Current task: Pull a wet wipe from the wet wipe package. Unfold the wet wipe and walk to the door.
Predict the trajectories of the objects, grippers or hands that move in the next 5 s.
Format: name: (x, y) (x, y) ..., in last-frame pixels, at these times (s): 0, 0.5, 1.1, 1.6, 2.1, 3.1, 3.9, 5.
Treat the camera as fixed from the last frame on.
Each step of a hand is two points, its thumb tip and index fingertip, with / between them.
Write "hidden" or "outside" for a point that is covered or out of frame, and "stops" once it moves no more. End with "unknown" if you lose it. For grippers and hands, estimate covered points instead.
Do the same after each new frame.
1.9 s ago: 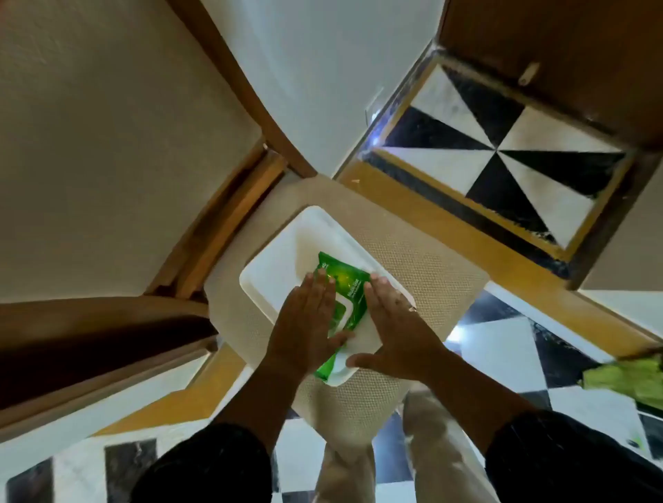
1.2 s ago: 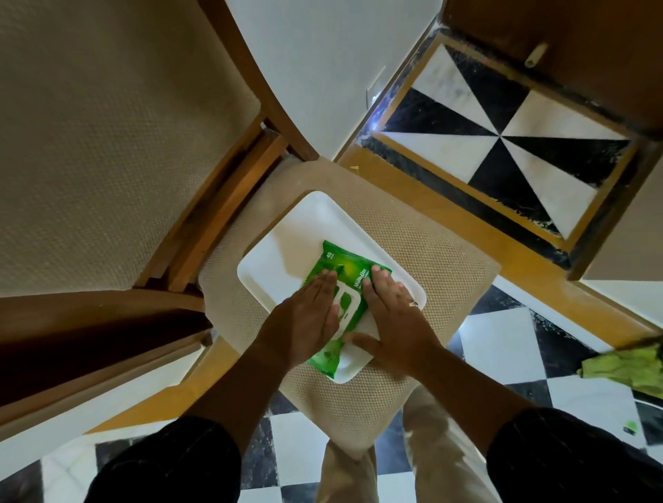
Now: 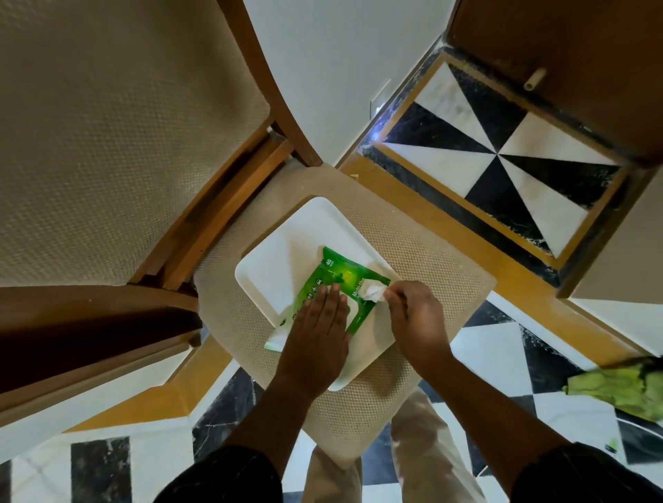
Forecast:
green wet wipe package: (327, 304) (326, 306) (352, 434) (352, 434) hidden hidden hidden hidden
white wet wipe: (373, 290) (381, 297) (530, 287) hidden hidden hidden hidden hidden
left hand: (344, 334)/(337, 299) (361, 347)/(340, 295) (515, 304)/(517, 261) unknown
right hand: (390, 292)/(387, 294) (394, 302)/(392, 297) (577, 289)/(567, 316) unknown

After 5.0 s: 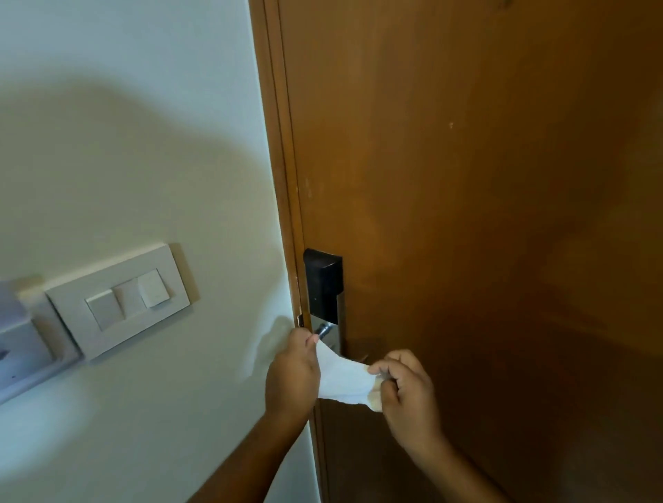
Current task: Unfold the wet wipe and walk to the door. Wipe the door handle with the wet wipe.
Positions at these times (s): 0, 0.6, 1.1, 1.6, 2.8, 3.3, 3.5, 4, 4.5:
white wet wipe: (346, 380) (322, 358) (322, 356) (331, 362) (334, 349) (326, 360) (317, 359) (314, 355) (327, 352)
left hand: (310, 335)/(309, 339) (310, 323)/(310, 331) (309, 275)/(291, 246) (362, 264)/(356, 215) stops
right hand: (389, 383)/(373, 377) (336, 388)/(331, 356) (317, 372)/(304, 347) (333, 386)/(324, 346) (337, 365)/(323, 347) (338, 358)/(318, 344) (317, 362)/(307, 350) (320, 360)/(309, 351) (309, 339)/(307, 315)

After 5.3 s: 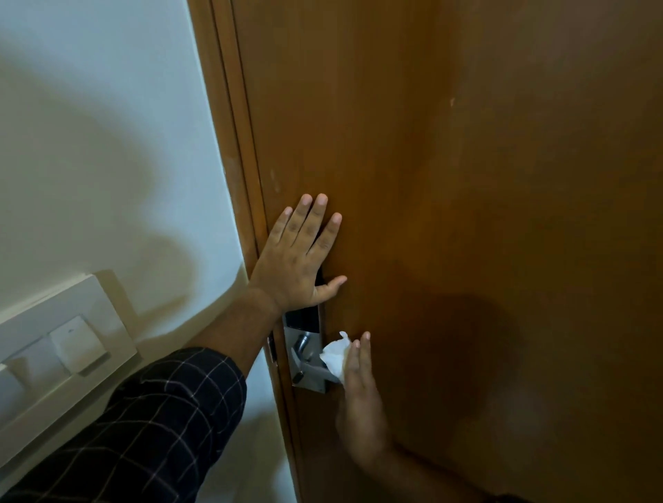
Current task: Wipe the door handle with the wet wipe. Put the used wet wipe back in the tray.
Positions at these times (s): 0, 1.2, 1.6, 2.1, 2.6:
white wet wipe: (337, 357) outside hidden hidden hidden
left hand: (344, 273)/(335, 212) outside unknown
right hand: (341, 389)/(350, 341) outside unknown

